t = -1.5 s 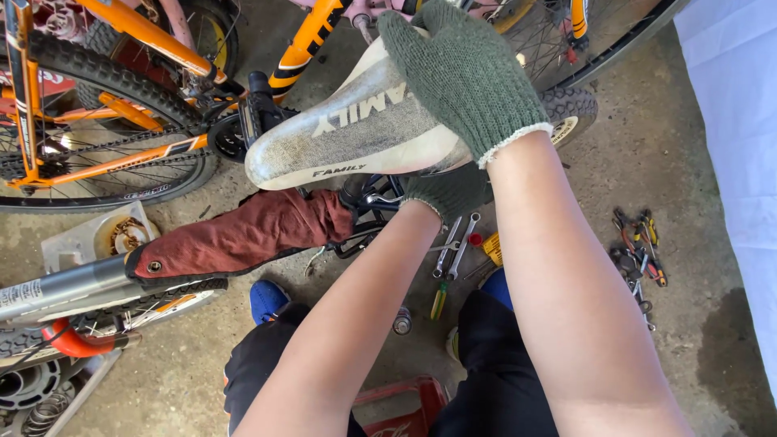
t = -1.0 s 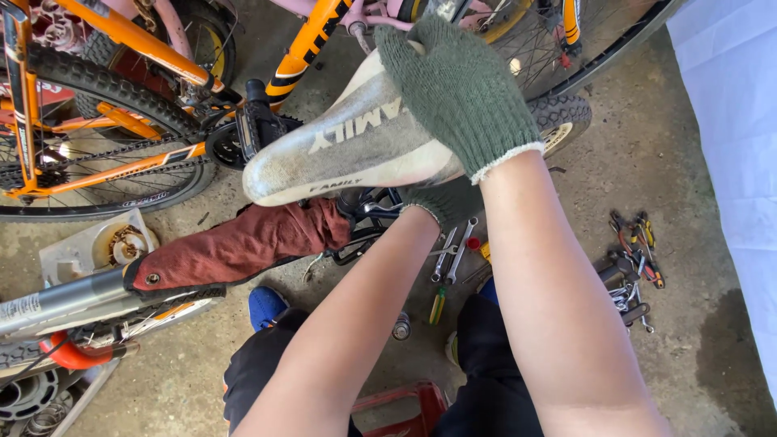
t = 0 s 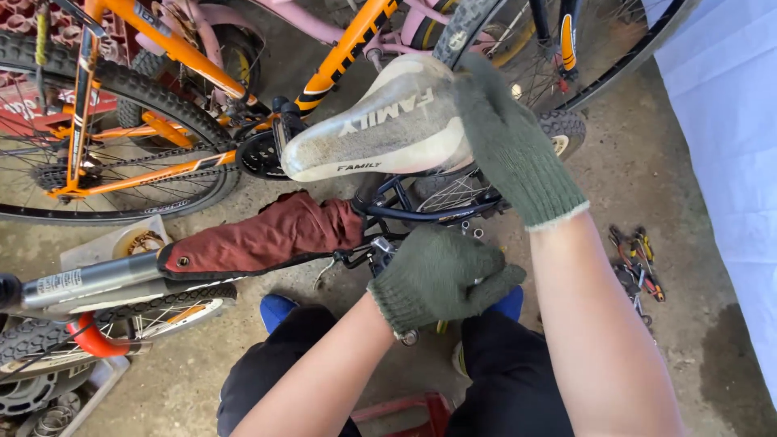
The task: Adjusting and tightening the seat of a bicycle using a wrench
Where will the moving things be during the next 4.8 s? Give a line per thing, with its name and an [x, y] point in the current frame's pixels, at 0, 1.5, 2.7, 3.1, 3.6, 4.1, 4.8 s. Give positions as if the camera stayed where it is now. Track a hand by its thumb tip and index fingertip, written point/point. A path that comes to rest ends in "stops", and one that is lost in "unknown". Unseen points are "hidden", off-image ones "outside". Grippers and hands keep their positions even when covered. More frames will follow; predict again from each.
silver ring wrench: hidden [401, 207] [402, 204] [395, 205] [387, 210] [404, 222] [431, 200]
small bicycle with gray FAMILY saddle and maroon frame cover: [322, 227] [281, 230] [284, 227] [283, 236] [275, 239] [292, 246] [285, 240]
left hand: [515, 276]/[483, 284] [364, 208]/[380, 159] [389, 203]/[382, 170] [396, 208]/[387, 176] [379, 207]/[379, 177] [400, 225]/[388, 193] [393, 215]/[394, 175]
right hand: [465, 96]/[466, 82] [419, 218]/[409, 200] [418, 207]/[414, 206] [407, 213]/[401, 203] [397, 215]/[393, 210] [420, 226]/[408, 215] [471, 161]/[485, 147]

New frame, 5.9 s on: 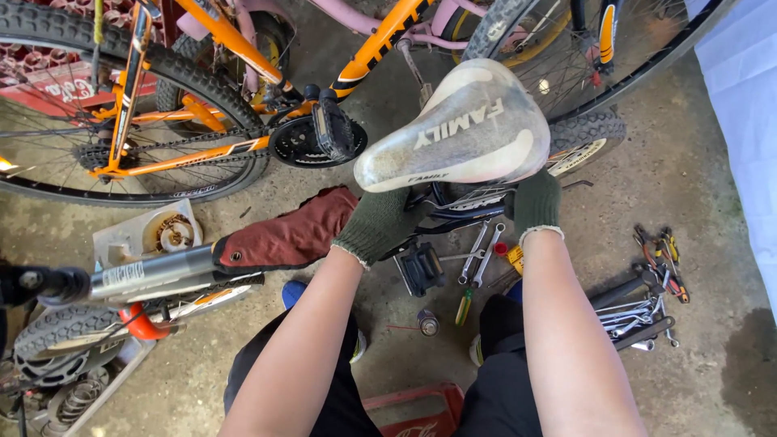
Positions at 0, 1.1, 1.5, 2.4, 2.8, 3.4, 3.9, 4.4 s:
silver ring wrench: [476, 202] [447, 200] [444, 200] [429, 209] [425, 204] [426, 207] [428, 208] [423, 203]
left hand: [426, 203]/[429, 159] [435, 189]/[428, 163] [436, 201]/[420, 174] [410, 189]/[430, 153] [412, 199]/[430, 162] [427, 194]/[433, 178] [424, 199]/[424, 170] [425, 202]/[433, 150]
right hand: [533, 161]/[517, 171] [460, 207]/[465, 193] [416, 207]/[425, 197] [443, 208]/[450, 201] [448, 193]/[457, 194] [453, 214]/[446, 206] [452, 211]/[453, 208] [445, 201]/[462, 196]

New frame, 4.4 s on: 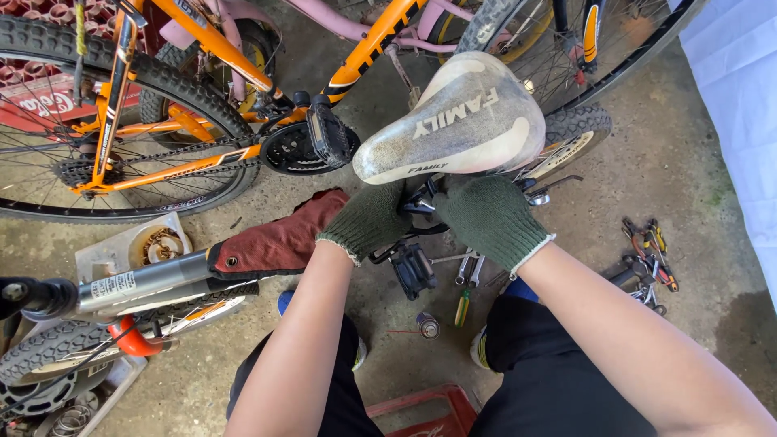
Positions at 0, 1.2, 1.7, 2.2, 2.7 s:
silver ring wrench: [424, 208] [461, 199] [417, 270] [394, 307] [394, 307]
left hand: [423, 206]/[428, 155] [420, 206]/[420, 167] [427, 196]/[421, 166] [424, 202]/[419, 182] [418, 201]/[413, 192]
right hand: [443, 204]/[459, 199] [499, 148]/[523, 125] [484, 197]/[488, 201] [453, 246]/[458, 251] [417, 361]/[416, 314]

